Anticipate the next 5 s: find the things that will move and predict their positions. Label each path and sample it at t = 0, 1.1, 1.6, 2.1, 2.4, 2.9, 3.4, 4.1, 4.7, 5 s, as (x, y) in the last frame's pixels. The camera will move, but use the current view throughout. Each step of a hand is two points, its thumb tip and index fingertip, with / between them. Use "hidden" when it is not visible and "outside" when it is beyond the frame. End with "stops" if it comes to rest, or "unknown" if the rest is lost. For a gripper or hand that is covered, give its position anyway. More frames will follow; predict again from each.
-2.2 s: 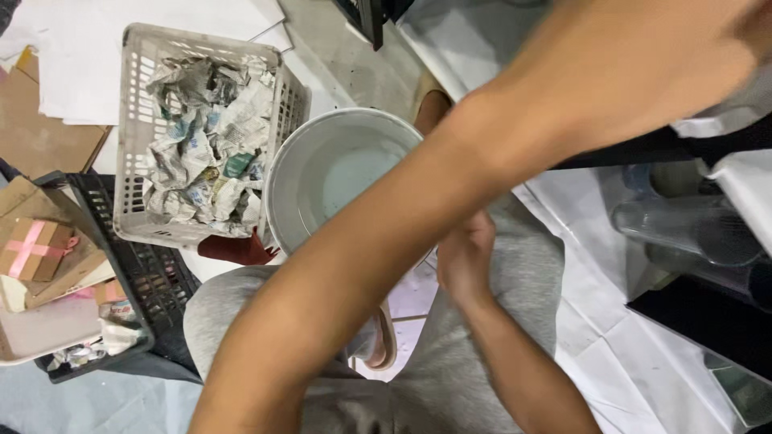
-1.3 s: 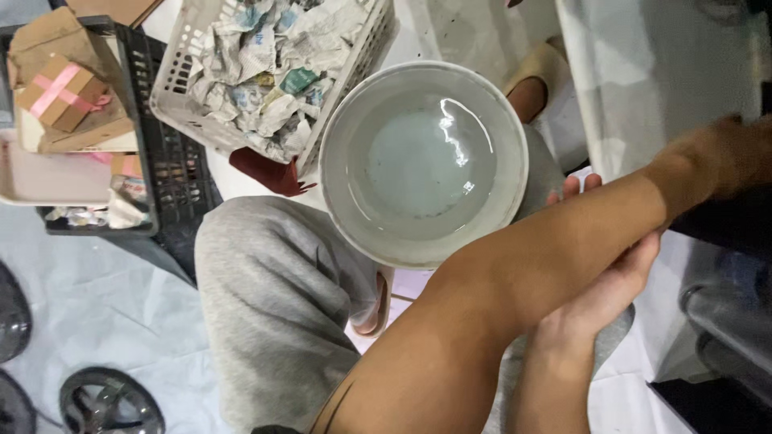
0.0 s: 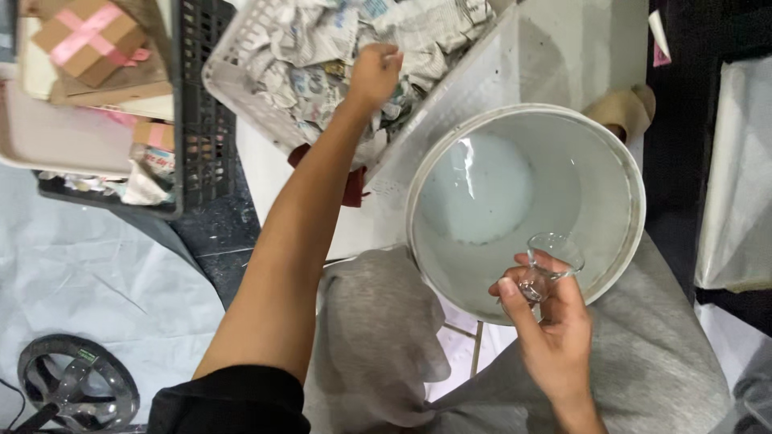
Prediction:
small clear glass vase: (542, 270) (470, 346) outside outside outside outside outside outside outside outside
newspaper sheet with blue headline: (332, 29) (314, 52) (400, 268) outside outside outside outside outside outside outside
left hand: (400, 54)/(392, 45) (289, 92)/(301, 61) (344, 359)/(351, 329) outside/(468, 433) outside outside outside outside outside outside
right hand: (508, 287)/(524, 259) (461, 350)/(449, 360) outside outside outside outside outside outside outside outside

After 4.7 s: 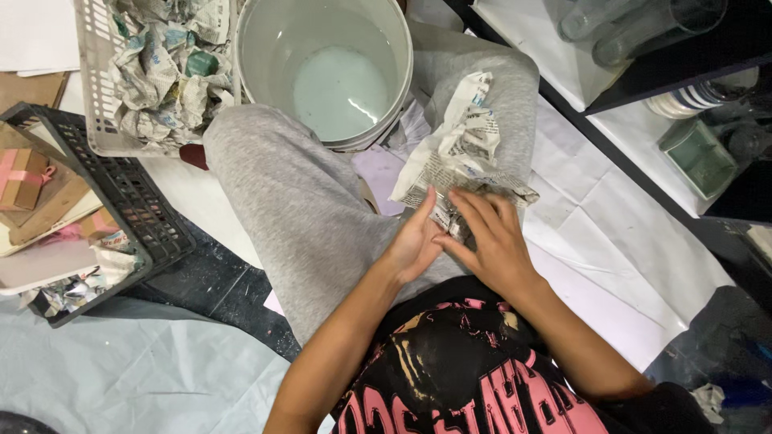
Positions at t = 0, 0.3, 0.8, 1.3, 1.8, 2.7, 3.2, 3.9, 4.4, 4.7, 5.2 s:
newspaper sheet with blue headline: (461, 157) (459, 158) (452, 167) (458, 156) (452, 164) (474, 164) (459, 156) (430, 184) (445, 182) (471, 164) (473, 159)
left hand: (429, 188)/(461, 195) (435, 193)/(461, 195) (427, 188)/(452, 194) (431, 189)/(457, 196) (434, 191)/(456, 196) (451, 215)/(461, 204) (438, 204)/(448, 190) (433, 204)/(436, 190) (444, 206)/(452, 199) (444, 206)/(457, 199) (456, 218)/(448, 185)
right hand: (441, 241)/(453, 194) (447, 230)/(453, 194) (458, 248)/(448, 228) (446, 231)/(447, 220) (445, 231)/(445, 215) (475, 219)/(475, 208) (506, 209)/(529, 192) (450, 239)/(458, 200) (447, 220)/(466, 168) (467, 197)/(466, 184) (474, 186)/(473, 181)

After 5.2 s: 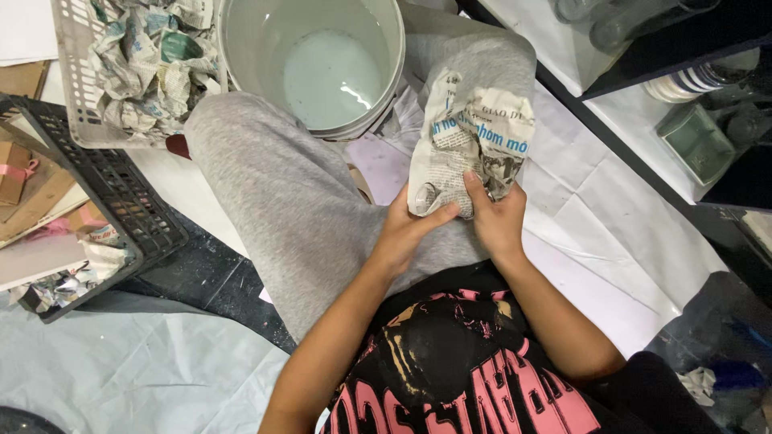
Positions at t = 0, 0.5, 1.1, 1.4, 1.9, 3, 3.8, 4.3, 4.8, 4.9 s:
newspaper sheet with blue headline: (468, 147) (472, 152) (464, 157) (456, 164) (439, 185) (447, 194) (446, 194) (441, 194) stops
left hand: (452, 208)/(443, 175) (433, 196)/(432, 167) (410, 188)/(419, 165) (418, 192)/(412, 189) (423, 199)/(421, 171) (446, 220)/(442, 190) (451, 230)/(445, 194) (448, 216)/(442, 193) (439, 207)/(434, 191) (441, 210)/(435, 193)
right hand: (469, 175)/(469, 170) (467, 176)/(462, 165) (436, 204)/(443, 181) (438, 202)/(442, 183) (435, 208)/(430, 198) (423, 228)/(430, 201) (438, 251)/(427, 217) (455, 234)/(438, 201) (454, 217)/(445, 196) (455, 213)/(443, 198)

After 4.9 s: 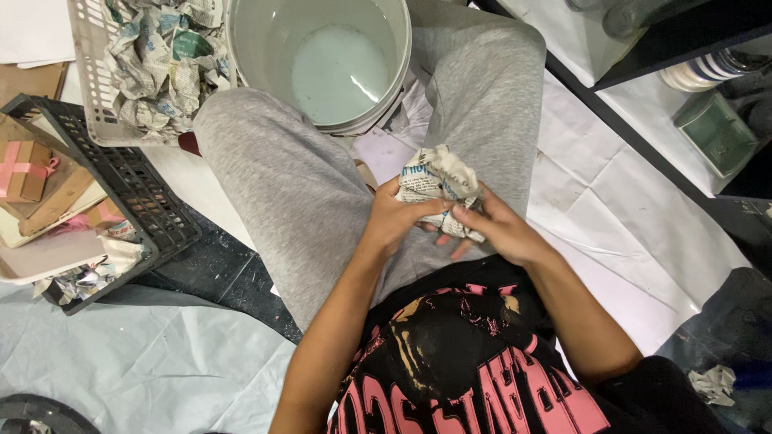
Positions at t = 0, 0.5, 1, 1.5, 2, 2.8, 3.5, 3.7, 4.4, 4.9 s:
newspaper sheet with blue headline: (440, 188) (439, 187) (432, 181) (435, 185) (458, 180) (456, 183) (444, 182) (452, 179) (452, 194) (465, 190)
left hand: (446, 203)/(440, 187) (444, 200)/(439, 183) (436, 197)/(431, 181) (438, 196)/(433, 171) (440, 206)/(434, 169) (442, 214)/(435, 168) (427, 180)/(423, 155) (393, 170)/(419, 157) (414, 209)/(437, 170) (422, 201)/(418, 155)
right hand: (460, 207)/(448, 192) (463, 202)/(462, 192) (470, 202)/(464, 187) (466, 204)/(450, 186) (485, 190)/(466, 197) (470, 204)/(466, 198) (456, 202)/(451, 196) (468, 191)/(460, 192) (474, 200)/(466, 206) (481, 197)/(470, 199)

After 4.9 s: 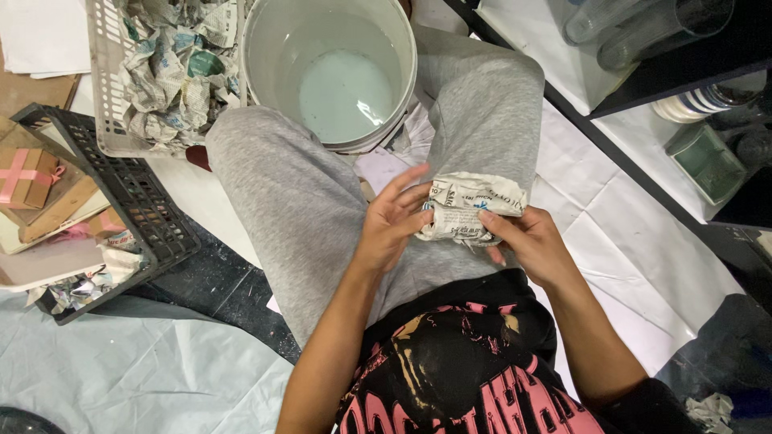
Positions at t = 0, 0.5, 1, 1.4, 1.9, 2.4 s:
newspaper sheet with blue headline: (470, 209) (446, 236) (414, 219) (401, 221) (388, 209) (366, 178)
left hand: (429, 218)/(427, 173) (420, 232)/(446, 217) (380, 183)/(387, 203) (378, 183)/(383, 199) (360, 184)/(371, 192) (328, 144)/(342, 157)
right hand: (486, 216)/(475, 218) (471, 223)/(458, 231) (431, 237)/(428, 207) (429, 228)/(427, 214) (418, 222)/(414, 206) (402, 185)/(385, 165)

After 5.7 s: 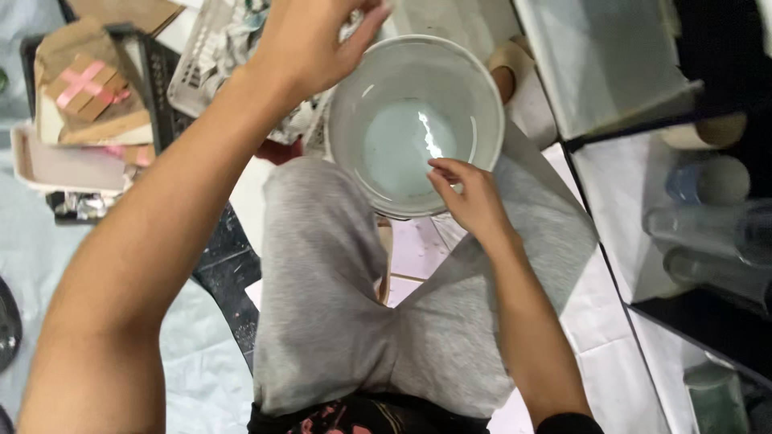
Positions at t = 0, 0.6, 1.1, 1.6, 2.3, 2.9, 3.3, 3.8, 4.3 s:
pale newspaper scrap: hidden hidden hidden hidden (342, 81) (317, 90) (315, 72) (339, 70) hidden
crumpled newspaper with green and yellow print: (294, 49) (294, 49) (294, 49) (304, 53) (300, 51) (307, 49) (307, 49) (307, 49) (333, 75)
left hand: (351, 28)/(348, 23) (307, 129)/(308, 126) (338, 100)/(344, 90) (344, 106)/(349, 81) (328, 88)/(328, 89) (276, 93)/(288, 95) (292, 55)/(282, 55) (324, 77)/(324, 57) (308, 88)/(303, 77)
right hand: (431, 177)/(431, 162) (399, 169)/(390, 163) (397, 145)/(389, 138) (400, 159)/(397, 134) (390, 162)/(386, 136) (381, 156)/(377, 137) (382, 161)/(377, 140) (398, 164)/(394, 147) (403, 161)/(399, 150)

